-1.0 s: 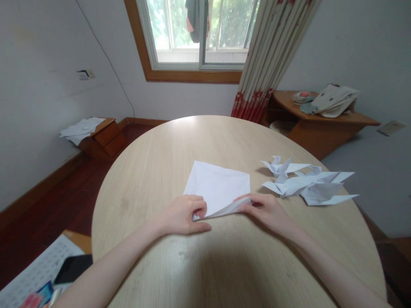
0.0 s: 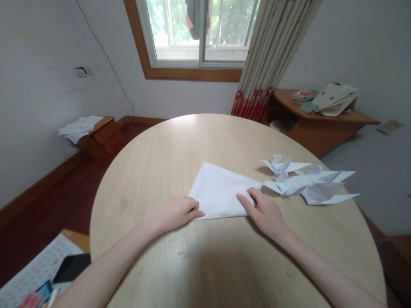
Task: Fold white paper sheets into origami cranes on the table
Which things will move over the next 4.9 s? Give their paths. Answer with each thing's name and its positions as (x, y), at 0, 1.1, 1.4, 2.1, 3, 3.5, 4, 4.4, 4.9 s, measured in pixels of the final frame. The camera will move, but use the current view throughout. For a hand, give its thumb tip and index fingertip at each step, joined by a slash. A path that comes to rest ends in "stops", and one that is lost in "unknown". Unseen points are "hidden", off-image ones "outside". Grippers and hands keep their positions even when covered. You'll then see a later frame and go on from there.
white folded paper sheet: (222, 192) (224, 193) (223, 191) (224, 188) (225, 189) (224, 190) (215, 188) (210, 190) (208, 193)
left hand: (204, 212)/(191, 220) (201, 218)/(189, 219) (201, 218)/(187, 216) (210, 220)/(198, 222) (210, 216)/(199, 224) (206, 217)/(204, 215) (212, 228)/(207, 216) (218, 233)/(221, 214) (216, 233)/(221, 216)
right hand: (239, 195)/(248, 205) (238, 210)/(247, 214) (238, 198)/(242, 204) (230, 214)/(214, 206) (229, 209)/(220, 209) (227, 205)/(220, 206) (221, 198)/(219, 180) (224, 195)/(239, 171) (224, 197)/(233, 173)

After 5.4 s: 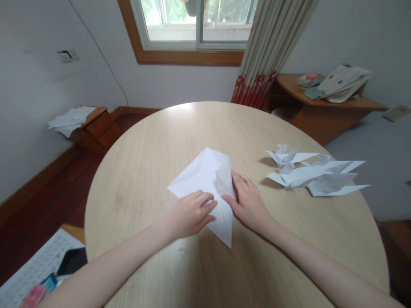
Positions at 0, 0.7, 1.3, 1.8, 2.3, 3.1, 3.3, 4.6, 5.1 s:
white folded paper sheet: (206, 188) (206, 189) (205, 189) (196, 183) stops
left hand: (216, 217)/(217, 206) (216, 218)/(217, 203) (215, 218)/(219, 203) (211, 208)/(212, 195) (211, 207)/(214, 196) stops
right hand: (223, 193)/(228, 170) (224, 194)/(226, 174) (224, 193)/(226, 174) (232, 198)/(223, 187) (229, 200)/(221, 188) (232, 202)/(222, 194) (236, 206)/(221, 200) (254, 235)/(233, 233) (255, 233)/(235, 239)

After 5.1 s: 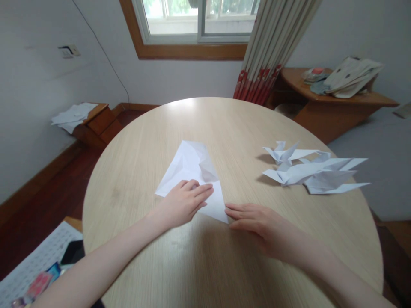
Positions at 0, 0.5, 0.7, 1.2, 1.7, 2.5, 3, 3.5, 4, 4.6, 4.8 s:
white folded paper sheet: (191, 178) (191, 178) (191, 178) (196, 175) (196, 169) (198, 168) (199, 169) (198, 165) (198, 169) stops
left hand: (206, 202)/(212, 191) (206, 203)/(213, 192) (205, 203)/(213, 193) (202, 199)/(207, 193) (207, 203)/(203, 193) (198, 196)/(203, 183) (189, 202)/(205, 189) (188, 184)/(189, 188) (184, 169)/(174, 182) (181, 167)/(175, 180) (178, 168)/(174, 179)
right hand: (248, 229)/(228, 234) (242, 223)/(226, 230) (237, 203)/(218, 199) (230, 210)/(212, 202) (231, 191)/(212, 178) (233, 192)/(213, 182) (228, 195)/(214, 189) (228, 189)/(220, 190) (227, 183)/(229, 191) stops

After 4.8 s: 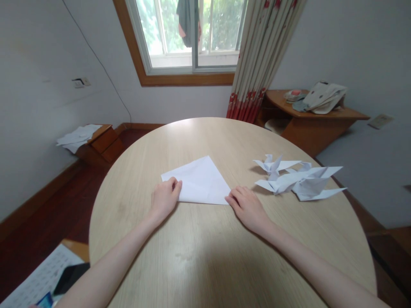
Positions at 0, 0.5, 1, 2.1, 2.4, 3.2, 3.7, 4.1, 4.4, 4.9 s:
white folded paper sheet: (198, 183) (193, 188) (188, 194) stops
left hand: (179, 182)/(176, 192) (181, 188)/(187, 181) (203, 207)/(200, 209) (198, 206)/(195, 210) (195, 206)/(194, 211) stops
right hand: (227, 196)/(230, 203) (220, 208)/(223, 215) (216, 217)/(220, 225) (220, 233)/(210, 231) (216, 239)/(201, 228) (207, 233)/(192, 224) (212, 235)/(196, 226) (217, 237)/(207, 231) (222, 238)/(219, 238) (236, 243)/(236, 255)

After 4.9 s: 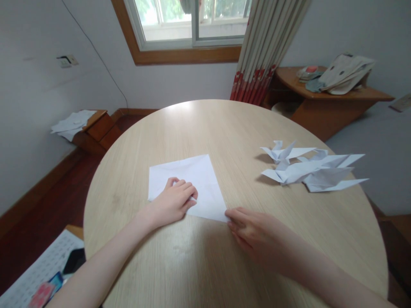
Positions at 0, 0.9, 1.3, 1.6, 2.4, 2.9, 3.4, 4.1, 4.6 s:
white folded paper sheet: (186, 185) (186, 185) (186, 186) (189, 187) (185, 187) (189, 185) (196, 179) (198, 191) (200, 193)
left hand: (194, 199)/(193, 203) (194, 199)/(194, 202) (193, 199)/(194, 202) (195, 198)/(195, 202) (205, 204)/(194, 210) (203, 210)/(195, 201) (192, 190)/(189, 173) (198, 189)/(195, 170) (199, 191)/(196, 171)
right hand: (237, 235)/(237, 247) (221, 216)/(227, 217) (226, 220)/(232, 215) (222, 204)/(217, 198) (221, 201)/(210, 188) (220, 201)/(213, 187) (220, 206)/(210, 194) (217, 233)/(202, 209) (218, 232)/(205, 199)

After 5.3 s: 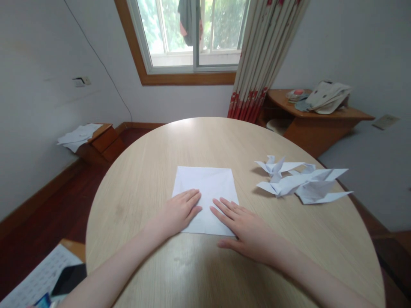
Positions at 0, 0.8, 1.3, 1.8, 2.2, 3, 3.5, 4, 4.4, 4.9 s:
white folded paper sheet: (204, 198) (205, 197) (205, 191) (206, 190) (208, 191) (211, 192) (217, 198) (218, 200) (218, 200) (215, 196)
left hand: (201, 207)/(202, 197) (210, 231)/(199, 222) (201, 213)/(194, 216) (199, 208)/(192, 214) (198, 211)/(186, 218) (197, 217)/(186, 223) (205, 234)/(192, 237) (201, 238)/(188, 240) (201, 233)/(198, 222) (206, 229)/(203, 195)
right hand: (218, 244)/(209, 208) (225, 245)/(211, 209) (227, 220)/(216, 210) (225, 200)/(241, 209) (226, 197)/(238, 208) (228, 204)/(220, 184) (221, 219)/(209, 215) (225, 223)/(212, 221) (221, 215)/(212, 216) (224, 215)/(206, 205)

